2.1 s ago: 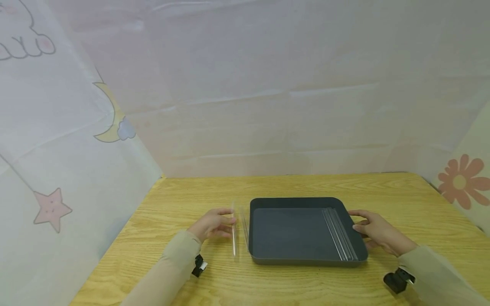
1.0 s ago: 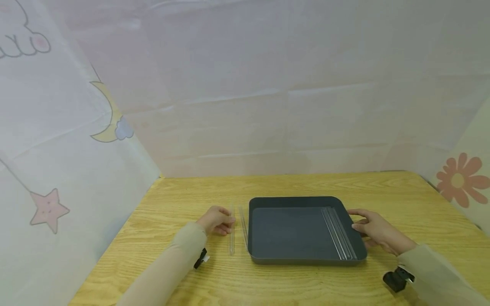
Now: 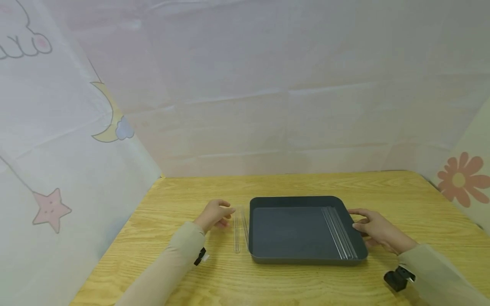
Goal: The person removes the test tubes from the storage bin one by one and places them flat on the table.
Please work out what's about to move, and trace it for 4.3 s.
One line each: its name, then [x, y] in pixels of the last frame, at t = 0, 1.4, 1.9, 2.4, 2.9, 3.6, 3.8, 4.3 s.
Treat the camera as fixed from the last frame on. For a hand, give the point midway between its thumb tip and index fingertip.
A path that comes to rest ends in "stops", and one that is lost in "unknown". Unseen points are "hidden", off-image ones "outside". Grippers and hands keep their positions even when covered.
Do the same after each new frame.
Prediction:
left hand: [238, 209] [280, 210] [290, 211] [295, 211] [306, 212] [317, 213] [320, 213] [323, 215]

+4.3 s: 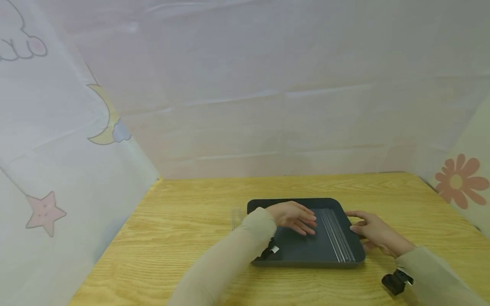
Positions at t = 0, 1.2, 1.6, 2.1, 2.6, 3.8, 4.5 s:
clear glass test tube: [330, 236] [330, 236] [332, 234] [333, 235] [325, 229] [311, 226] [300, 225]
left hand: [321, 217] [330, 222] [336, 223] [340, 227] [334, 216] [320, 207] [308, 203]

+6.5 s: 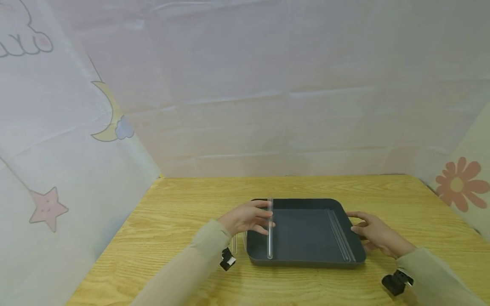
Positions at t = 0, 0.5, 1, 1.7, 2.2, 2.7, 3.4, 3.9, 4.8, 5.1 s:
clear glass test tube: [270, 229] [264, 229] [258, 229] [246, 230] [235, 232] [228, 230] stops
left hand: [277, 209] [272, 210] [265, 210] [252, 213] [241, 214] [232, 214] [228, 217] [226, 216] [225, 217] [227, 212]

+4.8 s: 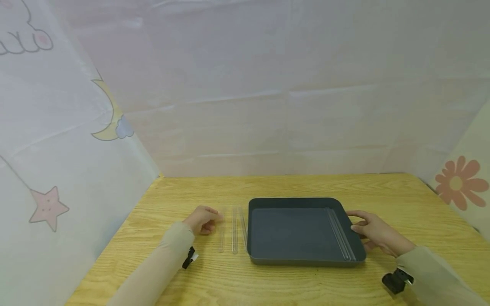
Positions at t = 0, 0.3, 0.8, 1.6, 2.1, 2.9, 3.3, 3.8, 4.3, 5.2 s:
left hand: [225, 216] [227, 211] [239, 210] [262, 209] [277, 208] [294, 212] [296, 209] [299, 207] [309, 208] [324, 215]

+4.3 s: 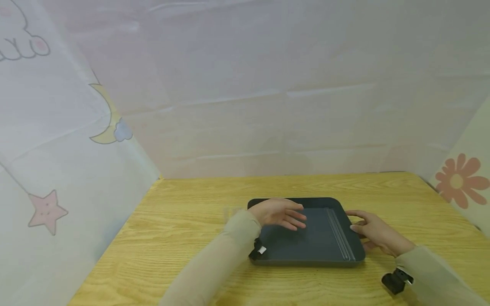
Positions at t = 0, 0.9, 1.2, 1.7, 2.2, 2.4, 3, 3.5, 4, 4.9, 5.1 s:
clear glass test tube: [337, 235] [337, 235] [337, 235] [337, 235] [338, 234] [339, 233] [335, 231] [322, 226] [307, 222] [274, 221] [270, 222]
left hand: [309, 209] [324, 215] [330, 221] [334, 222] [341, 225] [345, 226] [344, 224] [331, 214] [317, 207] [282, 205] [277, 207]

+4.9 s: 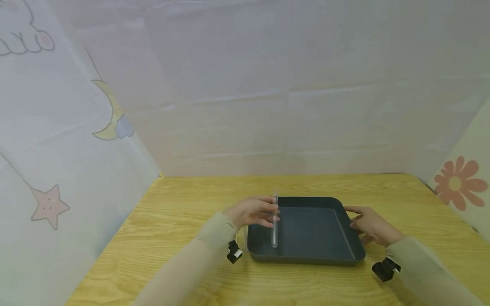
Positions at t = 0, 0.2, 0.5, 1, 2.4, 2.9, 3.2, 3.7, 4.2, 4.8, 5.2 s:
clear glass test tube: [275, 219] [270, 221] [262, 223] [248, 224] [217, 228] [212, 230] stops
left hand: [283, 204] [278, 206] [269, 208] [255, 209] [224, 215] [219, 216] [218, 215] [218, 215] [218, 216] [214, 205] [228, 205]

